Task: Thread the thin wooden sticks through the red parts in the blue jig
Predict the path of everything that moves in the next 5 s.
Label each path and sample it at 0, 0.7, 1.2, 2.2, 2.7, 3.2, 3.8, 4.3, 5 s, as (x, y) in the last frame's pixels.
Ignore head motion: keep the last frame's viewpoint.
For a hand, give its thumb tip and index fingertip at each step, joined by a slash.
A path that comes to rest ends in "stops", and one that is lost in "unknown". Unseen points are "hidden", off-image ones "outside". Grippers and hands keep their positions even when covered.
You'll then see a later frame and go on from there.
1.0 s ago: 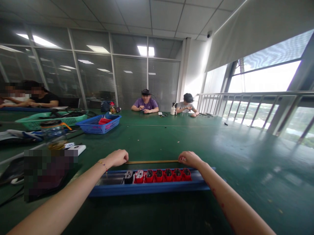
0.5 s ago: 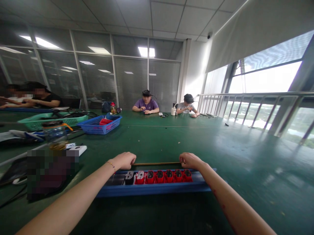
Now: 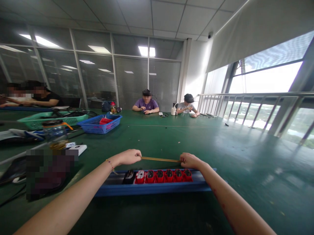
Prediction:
thin wooden stick: (160, 159) (159, 164) (157, 170) (154, 170) (154, 149) (157, 157) (158, 159) (156, 160) (156, 160)
thin wooden stick: (160, 159) (159, 165) (157, 172) (155, 173) (152, 173) (151, 171) (164, 156) (158, 159) (155, 161)
thin wooden stick: (160, 160) (159, 166) (157, 173) (153, 174) stops
left hand: (140, 158)/(140, 160) (134, 162)/(131, 169) (130, 169)/(130, 171) (126, 168)/(126, 170) (123, 139)/(124, 139) (131, 157)/(132, 158) (132, 159)/(134, 160) (135, 158)/(134, 160) (130, 166)/(130, 165)
right hand: (184, 164)/(182, 163) (187, 163)/(186, 166) (185, 170)/(185, 169) (185, 170)/(184, 171) (188, 171)/(189, 169) (190, 170)/(192, 172) (197, 153)/(196, 160) (182, 160)/(184, 160) (180, 160)/(179, 160)

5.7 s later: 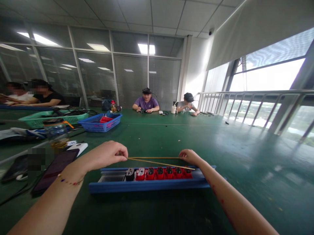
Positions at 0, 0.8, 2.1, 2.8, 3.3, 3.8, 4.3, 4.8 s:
thin wooden stick: (155, 157) (159, 157) (161, 155) (159, 167) stops
thin wooden stick: (155, 158) (159, 158) (161, 156) (159, 169) (159, 169) (158, 169) (158, 169) (155, 170)
thin wooden stick: (160, 164) (159, 159) (162, 156) (159, 171) (159, 171) (158, 171) (158, 170) (154, 171)
left hand: (127, 160)/(126, 161) (137, 158)/(139, 156) (132, 159)/(136, 160) (132, 167)/(133, 169) (130, 168)/(130, 168) (129, 168)/(124, 173) (130, 168)/(125, 174) (128, 166)/(125, 170)
right hand: (182, 158)/(180, 158) (181, 159)/(178, 158) (192, 155)/(191, 155) (190, 167)/(189, 167) stops

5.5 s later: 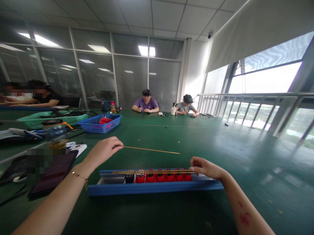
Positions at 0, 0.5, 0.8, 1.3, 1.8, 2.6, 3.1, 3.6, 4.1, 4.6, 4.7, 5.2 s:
thin wooden stick: (151, 150) (158, 157) (158, 158) (159, 158) (156, 159) (156, 159) (156, 159) (156, 159) (158, 160) (160, 158) (160, 156) (158, 160)
thin wooden stick: (153, 172) (153, 171) (161, 165) (167, 159) (158, 159) (155, 160) (155, 160) (155, 160) (158, 161) (159, 159) (159, 157) (158, 161)
thin wooden stick: (153, 173) (153, 173) (153, 173) (153, 173) (153, 173) (157, 173) (152, 158) (156, 159) (157, 161) (159, 159) (159, 158) (158, 162)
left hand: (123, 147)/(123, 147) (134, 157)/(135, 158) (134, 158)/(135, 160) (135, 158)/(135, 159) (137, 157)/(135, 159) (126, 175)/(127, 176) (119, 154)/(118, 155) (133, 161)/(133, 163) (131, 160)/(136, 161) (140, 157)/(138, 162) (139, 155)/(138, 161) (130, 161)/(135, 162)
right hand: (192, 169)/(193, 168) (192, 170)/(192, 173) (194, 155)/(197, 162) (197, 152)/(198, 158) (182, 160)/(184, 160) (180, 160)/(180, 160) (181, 159)/(180, 160) (179, 162)/(179, 160) (183, 160)/(179, 161) (180, 162)/(179, 160) (180, 162)/(179, 160) (187, 163)/(184, 163)

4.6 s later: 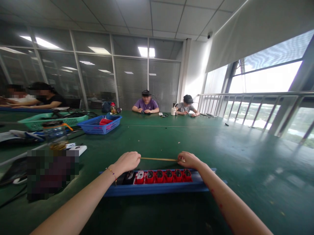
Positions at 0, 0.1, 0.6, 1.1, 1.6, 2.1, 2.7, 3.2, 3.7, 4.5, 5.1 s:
thin wooden stick: (158, 159) (159, 157) (156, 161) (157, 171) (157, 171) (158, 169) (156, 162) (163, 158) (157, 161) stops
thin wooden stick: (158, 159) (159, 158) (157, 162) (158, 171) (158, 172) (160, 172) (160, 172) (160, 172) (159, 171) (157, 156) (158, 160)
thin wooden stick: (158, 160) (159, 158) (157, 163) (158, 173) stops
left hand: (139, 157)/(138, 163) (139, 156)/(138, 162) (129, 162)/(134, 163) (130, 170)/(131, 168) (131, 171)/(133, 170) (131, 171)/(132, 171) (131, 172)/(134, 169) (130, 174)/(131, 169) (126, 171)/(124, 174) (124, 155)/(124, 157) (136, 163)/(134, 163)
right hand: (180, 163)/(179, 160) (180, 163)/(179, 160) (187, 164)/(183, 163) (189, 172)/(189, 171) (188, 170)/(189, 170) (188, 167)/(186, 169) (185, 154)/(184, 158) (189, 154)/(188, 158) (186, 164)/(184, 164) (184, 161)/(181, 161) (184, 163)/(179, 162)

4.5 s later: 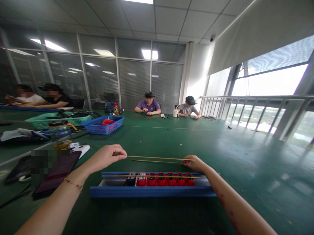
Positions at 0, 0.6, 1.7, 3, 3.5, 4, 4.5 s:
thin wooden stick: (159, 162) (159, 162) (159, 162) (161, 163) (163, 160) (162, 173) (161, 173)
thin wooden stick: (159, 158) (160, 162) (158, 161) (161, 163) (163, 160) (162, 174) (161, 175)
thin wooden stick: (159, 176) (159, 176) (164, 172) (161, 164) (163, 161) (162, 175) (161, 177)
left hand: (127, 156)/(127, 157) (138, 164)/(136, 164) (131, 168)/(130, 172) (135, 164)/(139, 164) (138, 159)/(139, 160) (133, 170)/(131, 170) (132, 172)/(130, 174)
right hand: (186, 164)/(183, 164) (186, 165)/(181, 164) (185, 164)/(182, 164) (188, 165)/(184, 164) (189, 162)/(186, 161) (193, 173)/(193, 172) (192, 174)/(191, 174)

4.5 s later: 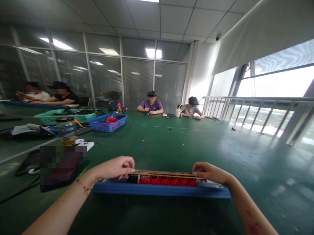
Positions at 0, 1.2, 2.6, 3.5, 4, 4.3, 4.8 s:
thin wooden stick: (163, 172) (162, 161) (163, 161) (160, 162) stops
thin wooden stick: (163, 174) (161, 174) (172, 159) (160, 161) stops
thin wooden stick: (163, 176) (161, 176) (161, 176) (161, 176) (161, 176) (164, 176) (163, 161)
left hand: (135, 170)/(133, 171) (130, 152)/(132, 152) (135, 159)/(137, 161) (137, 157)/(136, 160) (129, 175)/(133, 172) (128, 173)/(132, 173) (132, 156)/(132, 158)
right hand: (195, 174)/(194, 175) (196, 174)/(193, 173) (203, 156)/(203, 163) (183, 164)/(185, 164) (185, 164)/(184, 164) stops

